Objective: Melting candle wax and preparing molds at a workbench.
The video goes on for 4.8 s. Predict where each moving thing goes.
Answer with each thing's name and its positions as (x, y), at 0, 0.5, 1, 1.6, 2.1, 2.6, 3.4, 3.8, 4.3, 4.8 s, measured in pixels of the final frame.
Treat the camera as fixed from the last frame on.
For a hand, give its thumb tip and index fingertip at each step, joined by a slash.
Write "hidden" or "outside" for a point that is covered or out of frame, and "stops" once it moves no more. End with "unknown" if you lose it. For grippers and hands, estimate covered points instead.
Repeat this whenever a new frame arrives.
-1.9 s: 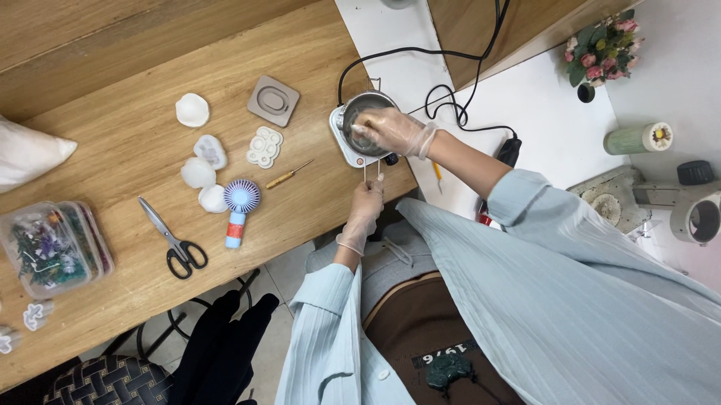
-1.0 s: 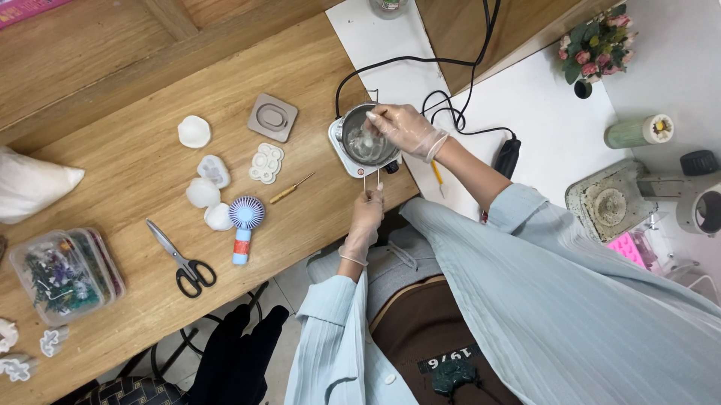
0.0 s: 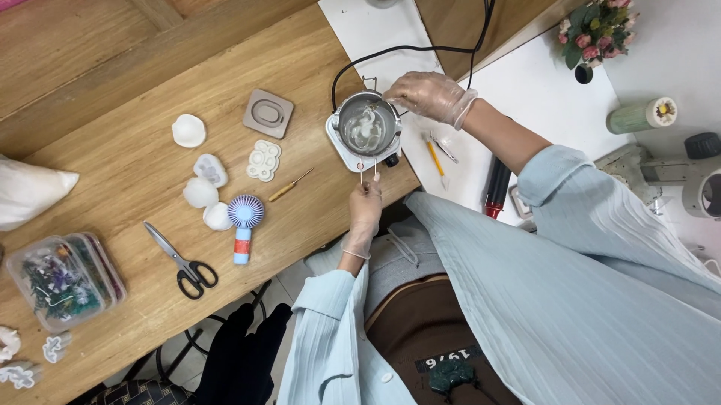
gold stirring spoon: (381, 102) (387, 117) (384, 134) (361, 134) (370, 129) (389, 119) (395, 127) stops
right hand: (393, 104)/(384, 101) (391, 118)/(389, 112) (385, 132)/(391, 127) (362, 129)/(367, 134) (371, 124)/(368, 122) (396, 115)/(393, 112) (397, 159)/(387, 162) (399, 157)/(395, 158) (396, 165)/(399, 158) (406, 155)/(423, 123)

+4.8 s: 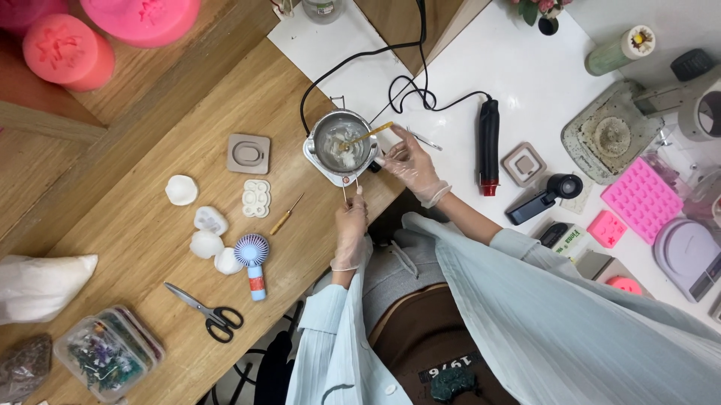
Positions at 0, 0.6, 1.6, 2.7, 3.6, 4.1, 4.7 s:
left hand: (358, 194)/(364, 205) (364, 188)/(367, 200) (366, 189)/(369, 201) (363, 190)/(367, 201) (362, 192)/(360, 197) (356, 190)/(357, 193) (346, 185)/(347, 188)
right hand: (381, 163)/(391, 128) (366, 122)/(361, 121) (365, 133)/(363, 140) (363, 130)/(362, 139) (369, 124)/(366, 132) (362, 131)/(362, 133) (367, 113)/(369, 121)

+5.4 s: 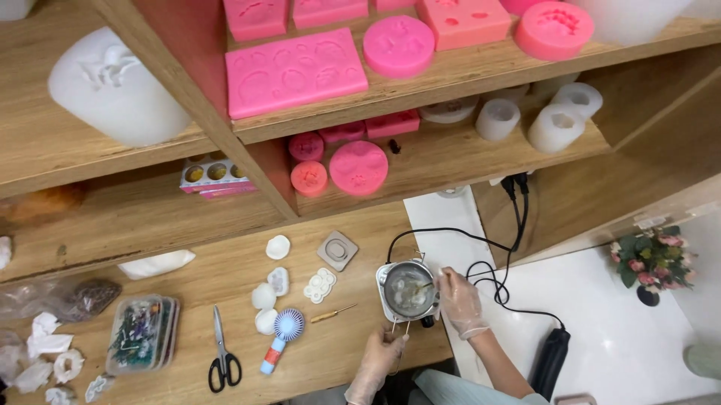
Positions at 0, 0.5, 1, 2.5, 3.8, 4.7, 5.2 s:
gold stirring spoon: (429, 285) (418, 279) (417, 298) (419, 306) (419, 310) (424, 301) (423, 301)
left hand: (405, 334)/(399, 327) (411, 330)/(405, 329) (403, 340)/(384, 313) (401, 324)/(386, 320) (404, 322)/(388, 316) (406, 320)/(391, 314) (405, 323)/(394, 319)
right hand: (437, 276)/(434, 280) (428, 268)/(423, 273) (422, 281)/(420, 289) (429, 298)/(426, 302) (424, 298)/(421, 300) (430, 291)/(425, 294) (437, 289)/(431, 292)

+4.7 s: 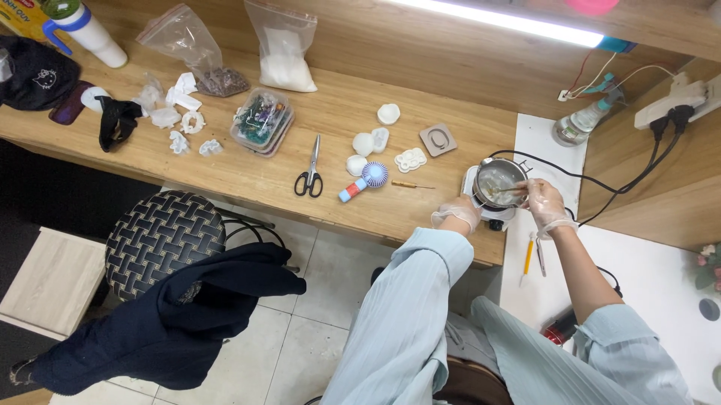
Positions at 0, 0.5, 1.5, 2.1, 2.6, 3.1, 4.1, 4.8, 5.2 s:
right hand: (527, 179)/(516, 185) (537, 176)/(525, 182) (542, 172)/(528, 183) (551, 172)/(537, 181) (540, 172)/(530, 180) (532, 172)/(521, 178) (541, 174)/(529, 180) (528, 182)/(517, 190) (535, 180)/(524, 189)

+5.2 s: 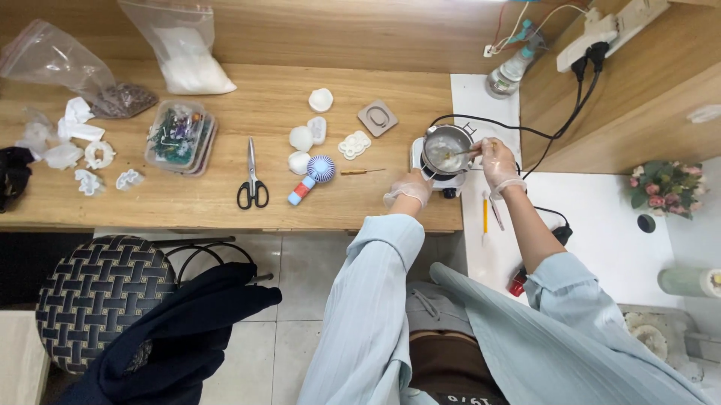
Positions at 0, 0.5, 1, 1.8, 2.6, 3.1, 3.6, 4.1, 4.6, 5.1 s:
right hand: (483, 140)/(474, 150) (473, 144)/(465, 153) (475, 144)/(467, 152) (471, 146)/(473, 147) (472, 140)/(465, 147) (466, 141)/(458, 150) (462, 142)/(457, 148) (466, 142)/(464, 151) (464, 146)/(463, 146) (468, 140)/(463, 147)

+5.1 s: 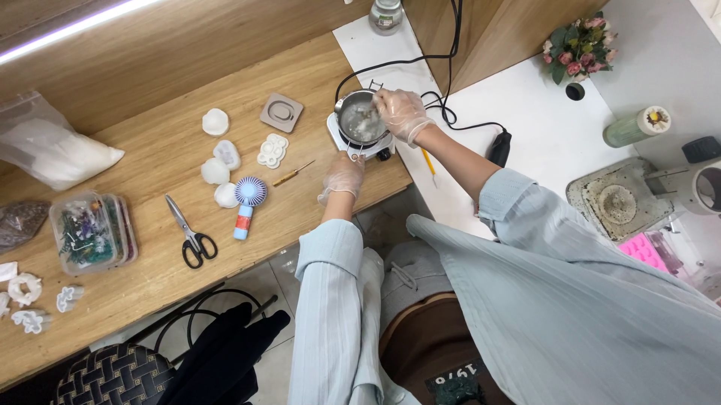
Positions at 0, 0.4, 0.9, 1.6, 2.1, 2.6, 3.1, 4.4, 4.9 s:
gold stirring spoon: (371, 110) (378, 113) (374, 111) (375, 110) (377, 110) (382, 119) (376, 113) (381, 111) (384, 116)
right hand: (373, 100)/(373, 108) (383, 101)/(380, 109) (381, 97)/(379, 110) (383, 92)/(381, 106) (385, 87)/(384, 100) (388, 96)/(386, 108) (384, 92)/(383, 103) (388, 94)/(395, 99) (420, 153)/(413, 159)

